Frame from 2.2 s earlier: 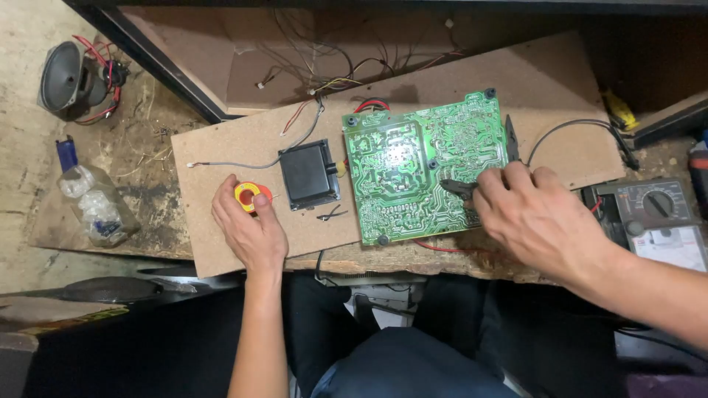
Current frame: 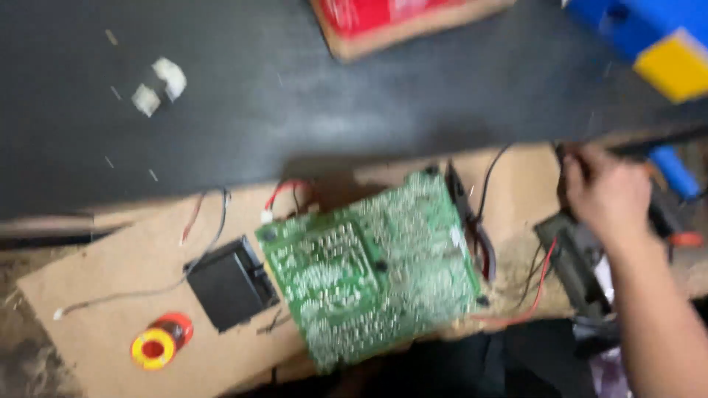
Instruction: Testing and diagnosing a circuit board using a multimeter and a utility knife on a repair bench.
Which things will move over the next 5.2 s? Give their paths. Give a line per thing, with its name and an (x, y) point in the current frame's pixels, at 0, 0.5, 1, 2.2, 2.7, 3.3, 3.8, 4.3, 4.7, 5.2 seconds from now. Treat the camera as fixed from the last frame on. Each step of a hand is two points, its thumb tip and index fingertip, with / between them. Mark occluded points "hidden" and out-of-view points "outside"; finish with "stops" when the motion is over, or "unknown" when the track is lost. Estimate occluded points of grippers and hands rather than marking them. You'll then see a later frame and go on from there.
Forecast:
black multimeter probe: (564, 166) (563, 167) hidden (460, 345) (457, 346) (456, 358) (455, 358) (453, 342) (457, 354) (454, 357)
left hand: (417, 390)/(414, 388) (385, 350)/(378, 347) outside (302, 307)/(300, 263) (295, 303)/(300, 265) stops
right hand: (566, 166)/(568, 156) (559, 169)/(567, 170) unknown

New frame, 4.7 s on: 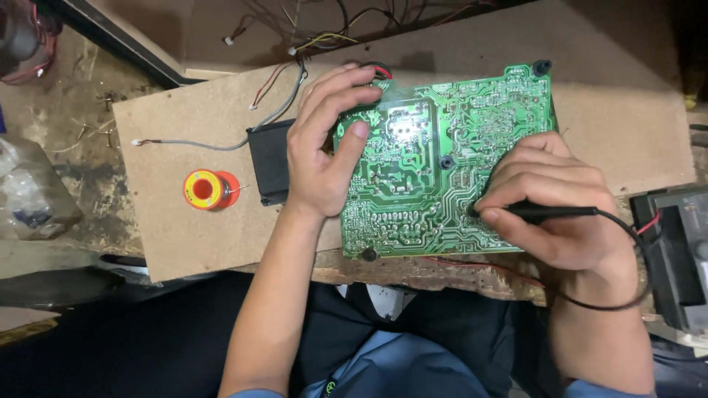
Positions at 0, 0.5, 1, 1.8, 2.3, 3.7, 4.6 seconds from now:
black multimeter probe: (539, 211) (533, 212) (506, 236) (517, 226) (528, 225) (645, 243) (600, 229)
left hand: (362, 122)/(377, 97) (361, 122)/(378, 96) (356, 124)/(373, 101) (354, 128)/(371, 102) (359, 126)/(376, 101) (386, 133)/(396, 110) (456, 270)/(451, 229)
right hand: (475, 210)/(480, 215) (477, 213)/(480, 217) (458, 228)/(466, 233) (469, 220)/(475, 229) (472, 217)/(473, 224) (630, 248)/(630, 228) (590, 225)/(586, 205)

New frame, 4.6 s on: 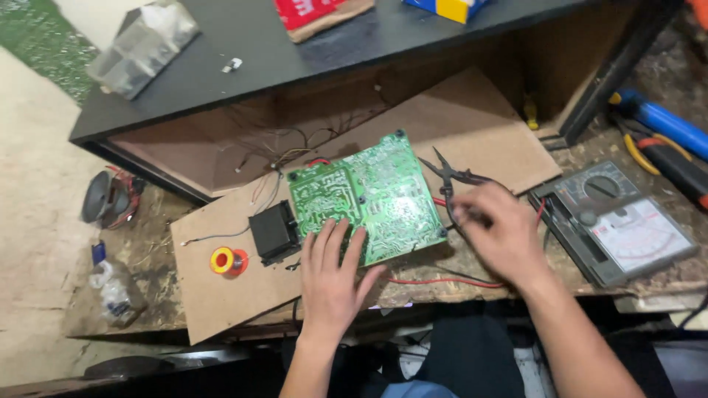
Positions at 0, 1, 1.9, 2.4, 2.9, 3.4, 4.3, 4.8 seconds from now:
green circuit board: (367, 205) (358, 184) (366, 198) stops
black multimeter probe: (473, 214) (509, 215) (478, 236) (470, 253) hidden hidden (442, 151) (444, 154)
red multimeter probe: (439, 202) (484, 218) (446, 235) (424, 255) (333, 295) (275, 333) (349, 169) (354, 163)
left hand: (382, 264)/(361, 231) (363, 230)/(344, 196) (377, 252)/(358, 215) (373, 249)/(356, 214) (392, 297)/(405, 263) (278, 329)/(302, 334) (392, 189)/(391, 171) (397, 192)/(391, 175)
right hand: (468, 214)/(456, 201) (493, 222)/(485, 207) (468, 240)/(470, 222) (462, 261)/(454, 242) (527, 238)/(501, 230) outside (417, 158)/(416, 156) (418, 160)/(416, 161)

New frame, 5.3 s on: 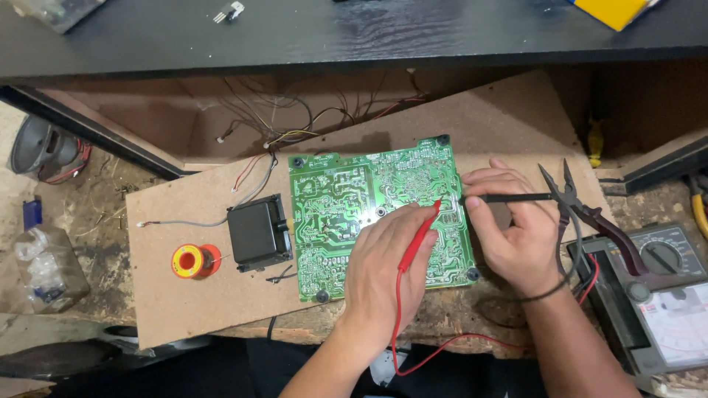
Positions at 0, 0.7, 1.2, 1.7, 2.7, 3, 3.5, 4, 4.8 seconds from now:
black multimeter probe: (509, 198) (506, 197) (507, 196) (507, 202) (496, 211) (498, 212) (500, 216) (502, 218) (506, 218)
right hand: (471, 195)/(467, 194) (468, 196)/(465, 196) (469, 195)/(465, 196) (466, 200)/(465, 199) (457, 206)/(457, 205) (457, 208)/(456, 209) (460, 209)/(459, 210) (461, 213)/(460, 213) (466, 210)/(465, 215)

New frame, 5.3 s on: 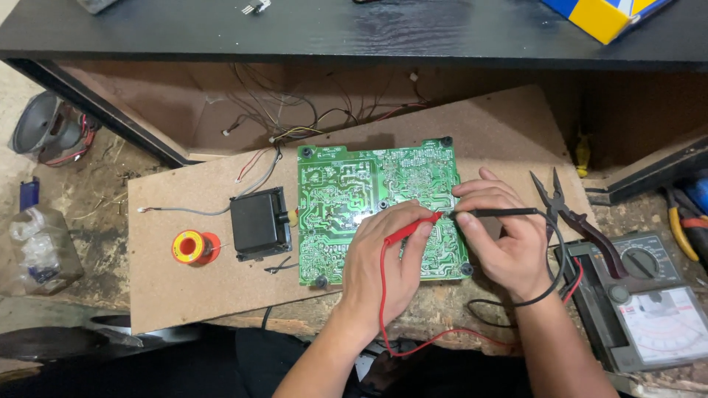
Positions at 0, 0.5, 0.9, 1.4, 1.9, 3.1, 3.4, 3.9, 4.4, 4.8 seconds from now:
black multimeter probe: (497, 212) (496, 210) (507, 210) (504, 211) (491, 217) (505, 209) (508, 208) (507, 205) (506, 202) (502, 194)
right hand: (459, 210)/(458, 210) (459, 207)/(457, 209) (467, 205)/(465, 212) (464, 208)/(462, 211) (453, 213)/(453, 212) (467, 205)/(466, 209) (465, 207)/(466, 209) (467, 197)/(466, 199) (466, 196)/(466, 198) (467, 189)/(466, 193)

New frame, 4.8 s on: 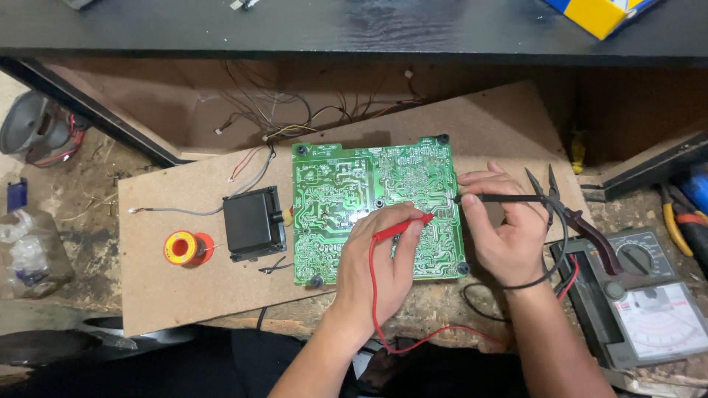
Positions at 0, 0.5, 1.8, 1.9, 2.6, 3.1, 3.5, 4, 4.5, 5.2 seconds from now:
green circuit board: (378, 211) (378, 211) (378, 211) (378, 211) (378, 211) (381, 211) (378, 209) (385, 210) (382, 225) (385, 226)
black multimeter probe: (501, 198) (511, 208) (505, 225) (485, 230) (532, 197) stops
red multimeter probe: (400, 228) (405, 248) (397, 261) (378, 254) (603, 214) stops
orange and black utility knife: (690, 227) (690, 227) (690, 227) (690, 227) outside (648, 296) (567, 218) (584, 186) (563, 213) (548, 219)
left hand: (416, 225)/(420, 217) (420, 221)/(426, 212) (419, 224)/(426, 216) (417, 231)/(427, 220) (493, 252)/(496, 205) (331, 212)/(288, 184) (322, 211)/(297, 186) (337, 206)/(309, 160) (429, 204)/(425, 140) (433, 202)/(432, 134)
right hand: (465, 193)/(464, 196) (466, 185)/(465, 185) (467, 196)/(465, 191) (479, 210)/(475, 207) outside (652, 288)/(684, 271) (514, 201)/(522, 195) (503, 177)/(497, 176) (464, 194)/(463, 180) (463, 184)/(462, 182)

